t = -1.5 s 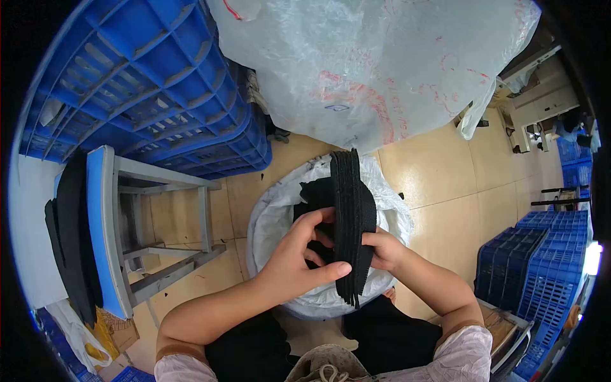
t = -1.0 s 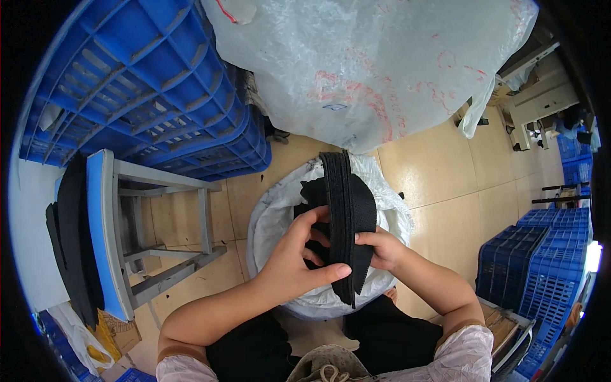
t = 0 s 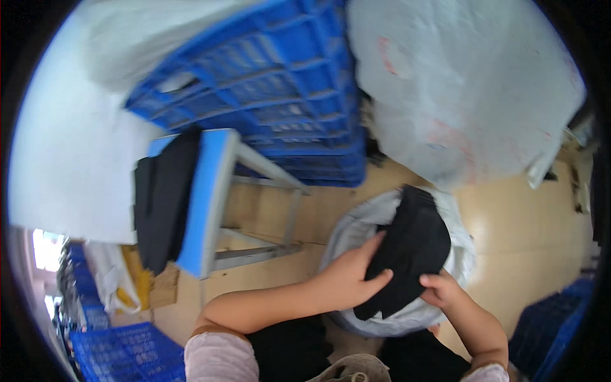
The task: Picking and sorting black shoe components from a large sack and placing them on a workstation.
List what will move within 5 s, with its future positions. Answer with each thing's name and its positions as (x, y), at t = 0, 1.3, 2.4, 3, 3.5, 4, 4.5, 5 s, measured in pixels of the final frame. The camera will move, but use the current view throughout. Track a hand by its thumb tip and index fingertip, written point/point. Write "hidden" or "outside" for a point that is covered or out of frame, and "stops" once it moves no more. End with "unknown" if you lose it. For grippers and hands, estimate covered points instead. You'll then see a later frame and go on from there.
white woven sack: (368, 244) (403, 254) (404, 273) (400, 271) (398, 273) (402, 268) (404, 265) (395, 250)
stack of black shoe pieces: hidden hidden hidden hidden hidden hidden (389, 290) (426, 259)
left hand: (391, 275)/(385, 233) (386, 296)/(391, 287) (364, 340)/(369, 333) (358, 356)/(367, 348) (361, 355)/(374, 345) (359, 356)/(365, 349) (358, 351)/(363, 346) (402, 302)/(409, 287)
right hand: (422, 279)/(406, 256) (406, 315)/(412, 310) (438, 299)/(435, 284) (391, 315)/(381, 297) (382, 319)/(366, 306) (399, 303)/(389, 282) (409, 288)/(405, 275) (448, 288)/(447, 268)

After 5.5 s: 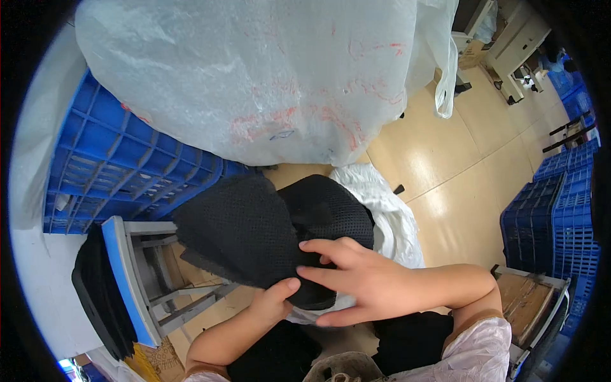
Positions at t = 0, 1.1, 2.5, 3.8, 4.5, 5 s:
stack of black shoe pieces: (277, 237) (331, 222) (340, 223) (330, 224) (223, 254) (88, 310)
left hand: (295, 282)/(299, 245) (291, 255)/(285, 220) (316, 267)/(292, 224) (323, 285)/(288, 222) (199, 321)/(152, 263) (74, 329)/(75, 319)
right hand: (324, 315)/(307, 271) (356, 232)/(334, 233) (355, 235)/(330, 233) (351, 235)/(330, 231) (340, 297)/(304, 266) (331, 278)/(307, 271)

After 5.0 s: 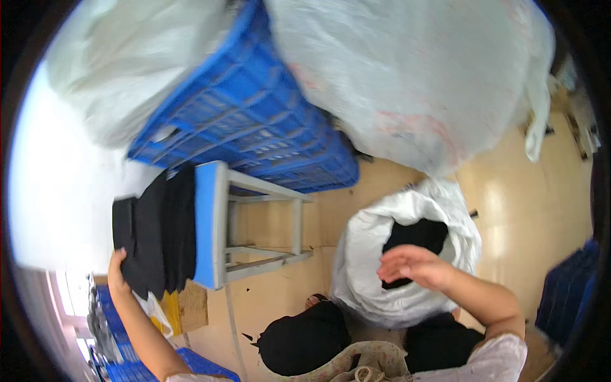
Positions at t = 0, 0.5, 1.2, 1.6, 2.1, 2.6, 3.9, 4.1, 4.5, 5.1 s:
white woven sack: (401, 253) (401, 253) (413, 250) (408, 241) (403, 241) (402, 239) (384, 277) stops
stack of black shoe pieces: hidden hidden hidden hidden hidden (402, 246) (418, 219) (390, 208) (413, 213) (417, 215)
left hand: (119, 251)/(124, 242) (136, 271)/(115, 249) (390, 297)/(381, 288) (379, 278)/(369, 274) (377, 274)/(367, 271) (376, 275)/(366, 272) (380, 255)/(382, 223) (357, 251)/(368, 214) (395, 270)/(395, 248) (387, 235)/(393, 218)
right hand: (403, 270)/(384, 259) (420, 241)/(414, 242) (443, 292)/(449, 288) (423, 208)/(417, 190) (422, 233)/(412, 218) (423, 247)/(416, 240) (460, 201)/(454, 169) (452, 220)/(437, 199) (431, 229)/(415, 222) (430, 234)/(410, 246)

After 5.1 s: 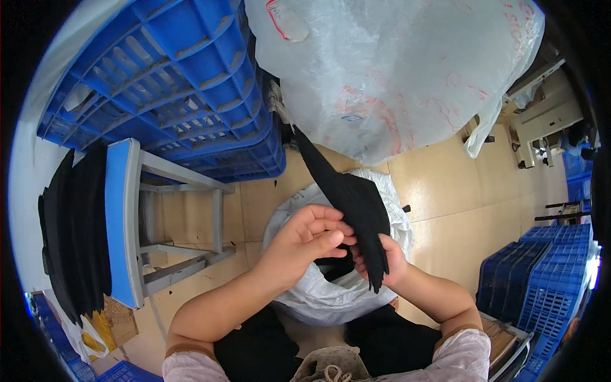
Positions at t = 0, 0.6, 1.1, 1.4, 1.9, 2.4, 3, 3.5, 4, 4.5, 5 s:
white woven sack: (334, 272) (334, 272) (334, 272) (334, 272) (334, 272) (334, 272) (334, 272) (342, 242) (343, 237) (342, 242) (334, 273)
stack of black shoe pieces: (355, 210) (343, 210) (344, 211) (343, 213) (341, 205) (44, 240) (48, 216) stops
stack of black shoe pieces: hidden hidden hidden hidden hidden hidden hidden hidden (327, 241) (336, 228) (375, 220)
left hand: (337, 234)/(339, 214) (332, 232)/(328, 214) (332, 233)/(329, 211) (332, 232)/(328, 211) (329, 231)/(305, 201) unknown
right hand: (374, 231)/(352, 243) (375, 231)/(344, 223) (374, 232)/(345, 225) (375, 231)/(345, 224) (367, 241)/(346, 228) (356, 265)/(329, 255) (378, 221)/(365, 218) (345, 245)/(350, 235) (343, 227)/(347, 212) (364, 220)/(358, 204) (400, 228)/(388, 206)

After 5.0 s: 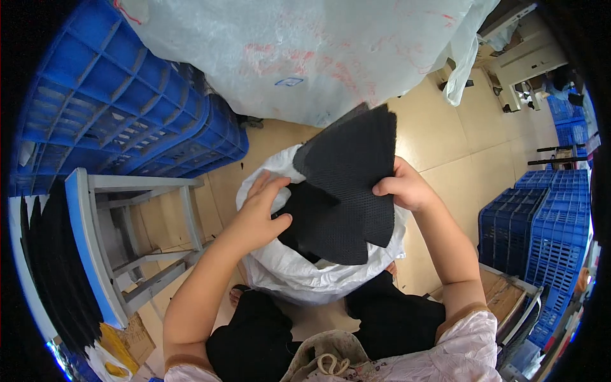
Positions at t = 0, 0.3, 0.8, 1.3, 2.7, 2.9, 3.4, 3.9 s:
stack of black shoe pieces: (346, 186) (355, 175) (332, 181) (321, 183) stops
left hand: (290, 217)/(286, 181) (282, 207)/(273, 192) (310, 220)/(316, 201) (314, 214)/(312, 210) (321, 212)/(317, 210) (318, 212)/(316, 211) (313, 208)/(317, 206) (311, 206)/(315, 203)
right hand: (376, 191)/(358, 169) (384, 175)/(357, 156) (368, 186)/(335, 182) (361, 188)/(328, 186) stops

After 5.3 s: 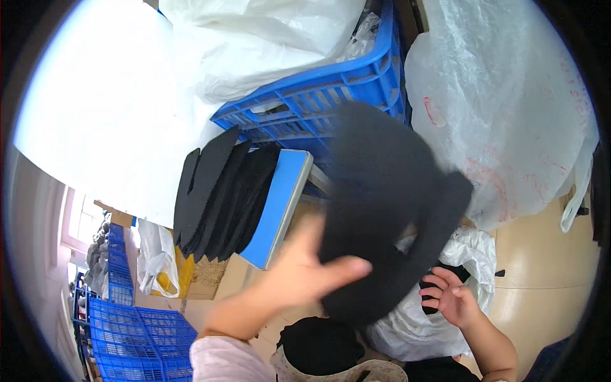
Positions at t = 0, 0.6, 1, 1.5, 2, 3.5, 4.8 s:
white woven sack: (434, 301) (434, 301) (434, 301) (434, 301) (434, 301) (434, 301) (444, 282)
stack of black shoe pieces: (387, 210) (415, 254) (457, 263) (457, 266) (455, 261) (280, 182) hidden
left hand: (363, 262)/(343, 205) (373, 276)/(367, 230) (407, 298)/(436, 253) (402, 303)/(438, 261) (400, 299)/(433, 254) (352, 279)/(364, 264) (396, 337)/(389, 324)
right hand: (453, 289)/(436, 269) (450, 305)/(404, 277) (439, 283)/(433, 270) (439, 278)/(429, 269) (437, 276)/(427, 267) (443, 293)/(440, 291) (447, 323)/(451, 310)

